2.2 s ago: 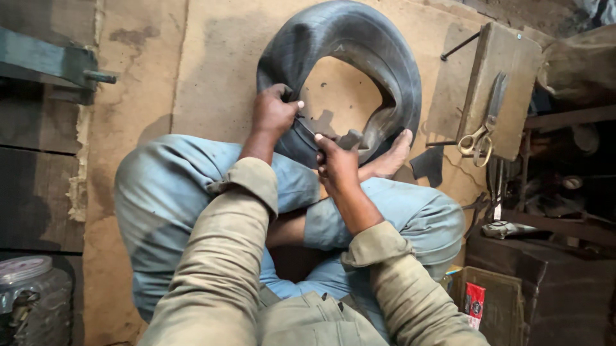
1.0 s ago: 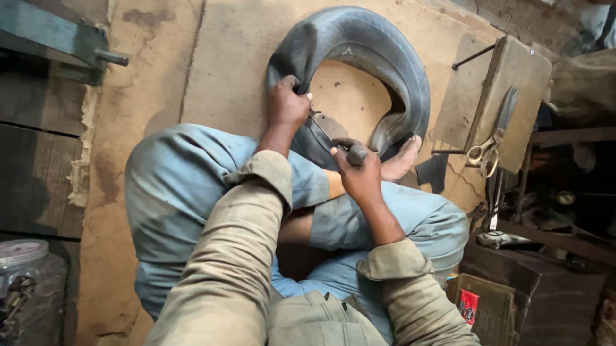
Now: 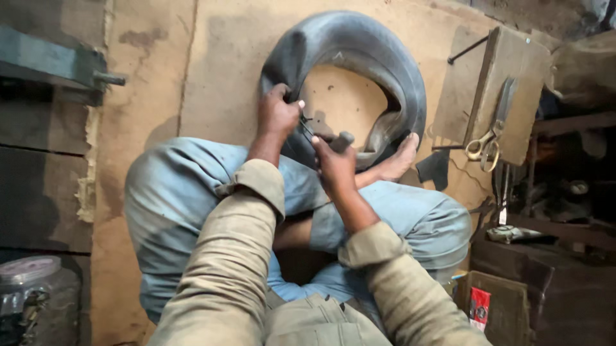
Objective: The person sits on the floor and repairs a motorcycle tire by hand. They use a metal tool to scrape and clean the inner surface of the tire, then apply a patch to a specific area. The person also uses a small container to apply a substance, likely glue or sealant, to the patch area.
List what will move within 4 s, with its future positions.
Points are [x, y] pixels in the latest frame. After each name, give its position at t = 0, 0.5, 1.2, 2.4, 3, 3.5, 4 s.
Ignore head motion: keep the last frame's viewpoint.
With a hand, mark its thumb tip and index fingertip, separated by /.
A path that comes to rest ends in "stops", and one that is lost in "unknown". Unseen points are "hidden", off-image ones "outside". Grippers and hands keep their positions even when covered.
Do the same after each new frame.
black rubber inner tube: [344, 92] [337, 90] [335, 85] [332, 81] [332, 82] [346, 73] [344, 74]
metal tool with dark handle: [327, 140] [353, 123] [316, 98] stops
left hand: [303, 100]/[291, 91] [299, 96]/[288, 91] [302, 94]/[293, 95] [297, 88]/[287, 86] [303, 93]/[282, 79] [304, 76]/[300, 84] [302, 73]/[302, 86]
right hand: [316, 139]/[316, 139] [352, 136]/[356, 116] [311, 131]/[305, 120] [308, 114]/[311, 109] [305, 135]/[309, 121] [308, 122]/[319, 119] [306, 120]/[316, 121]

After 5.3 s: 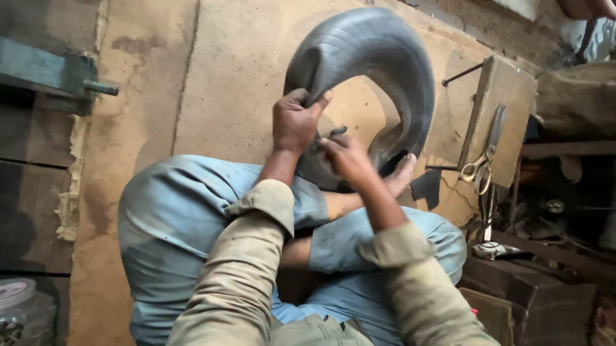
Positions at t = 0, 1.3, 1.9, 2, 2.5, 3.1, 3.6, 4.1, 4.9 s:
black rubber inner tube: [359, 97] [349, 104] [343, 107] [341, 106] [349, 110] [368, 114] [371, 115] [366, 121] [359, 115]
metal tool with dark handle: [338, 132] [338, 132] [338, 132] [338, 132] [338, 132] [338, 132] [342, 133] [346, 135] [526, 205]
left hand: [328, 94]/[310, 114] [321, 85]/[305, 107] [319, 83]/[302, 102] [317, 82]/[301, 100] [319, 102]/[260, 95] [321, 121]/[326, 124] [331, 124]/[331, 129] [323, 134]/[310, 144] [314, 124]/[303, 131]
right hand: [321, 141]/[320, 153] [337, 138]/[338, 155] [340, 139]/[340, 157] [345, 140]/[346, 159] [342, 135]/[338, 148] [361, 132]/[357, 135] [338, 124]/[330, 129] [347, 147]/[354, 143] [537, 205]/[520, 213]

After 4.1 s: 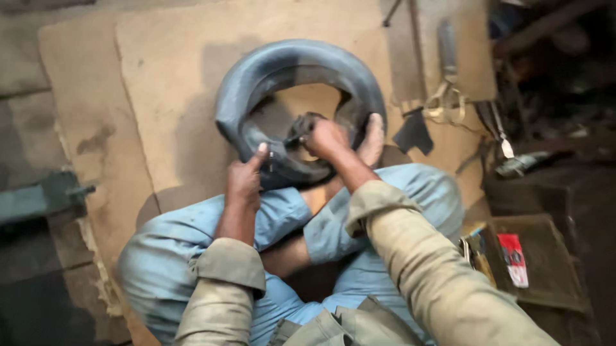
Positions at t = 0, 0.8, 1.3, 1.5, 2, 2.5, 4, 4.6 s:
black rubber inner tube: [300, 113] [300, 108] [301, 117] [300, 109] [297, 117] [305, 127] [301, 123] [298, 125]
metal tool with dark handle: [304, 130] [517, 110] hidden hidden hidden hidden hidden hidden
left hand: [263, 146]/[265, 157] [259, 139]/[261, 147] [254, 138]/[252, 136] [244, 133]/[253, 136] [259, 140]/[260, 138] [271, 161]/[278, 155] [255, 132]/[252, 129] [257, 127]/[251, 130]
right hand: [308, 141]/[315, 133] [531, 106]/[522, 121] [357, 111]/[360, 96] [303, 139]/[307, 119] [292, 139]/[291, 121] [254, 110]/[248, 102] [288, 107]/[284, 115] [253, 137]/[272, 140]

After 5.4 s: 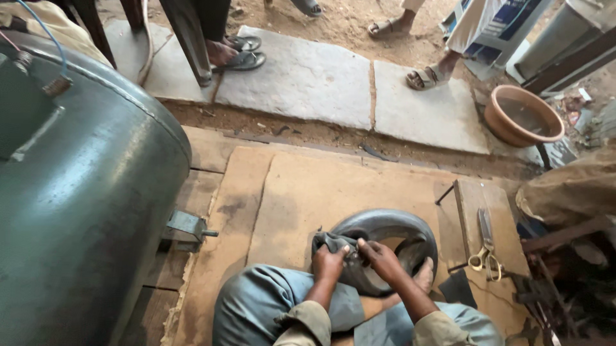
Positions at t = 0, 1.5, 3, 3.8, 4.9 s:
black rubber inner tube: [376, 252] [376, 249] [384, 254] [377, 237] [376, 249]
left hand: [348, 247]/[337, 249] [341, 255]/[334, 264] [349, 245]/[330, 241] [344, 229]/[340, 235] [349, 261]/[340, 270]
right hand: [360, 241]/[358, 252] [366, 246]/[364, 260] [356, 272]/[355, 278] [348, 262]/[353, 257] [364, 274]/[362, 271]

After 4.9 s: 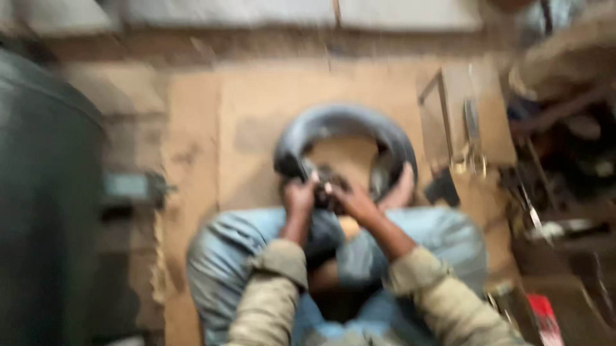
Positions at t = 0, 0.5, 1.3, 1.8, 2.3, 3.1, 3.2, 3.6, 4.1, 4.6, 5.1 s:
black rubber inner tube: [345, 160] [346, 152] [345, 153] [346, 153] [345, 145] [344, 133] [344, 131] [341, 146] [346, 150] stops
left hand: [316, 176]/[309, 184] [318, 170]/[314, 179] [315, 173]/[311, 185] [314, 168]/[302, 168] [310, 150]/[291, 141] [309, 162]/[293, 172] [303, 166]/[294, 174] [294, 168]/[293, 169] [302, 167]/[301, 159] [310, 177]/[308, 185] [312, 177]/[309, 183]
right hand: [331, 190]/[331, 185] [339, 171]/[336, 172] [331, 183]/[331, 181] [330, 179]/[327, 181] [330, 163]/[326, 169] [320, 121]/[322, 106] [316, 123]/[319, 104] [320, 149]/[317, 160] [321, 163]/[313, 174] [328, 163]/[329, 164] [324, 174]/[320, 173]

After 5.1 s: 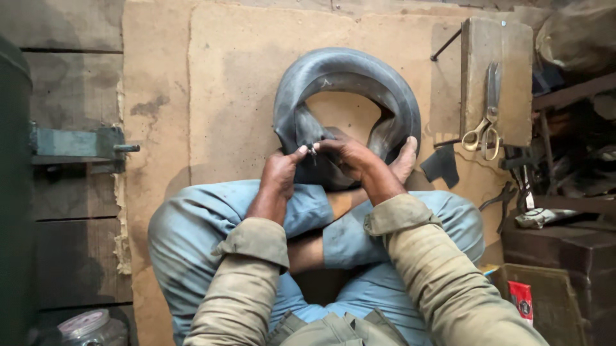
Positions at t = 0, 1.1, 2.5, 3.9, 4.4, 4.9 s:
left hand: [304, 147]/[300, 152] [304, 145]/[297, 142] [290, 132]/[302, 130] [305, 162]/[304, 156] [301, 156]/[295, 159] [298, 152]/[294, 150]
right hand: [317, 145]/[313, 143] [317, 154]/[312, 146] [332, 155]/[330, 160] [319, 153]/[324, 154] [320, 155]/[318, 149] [321, 153]/[319, 145]

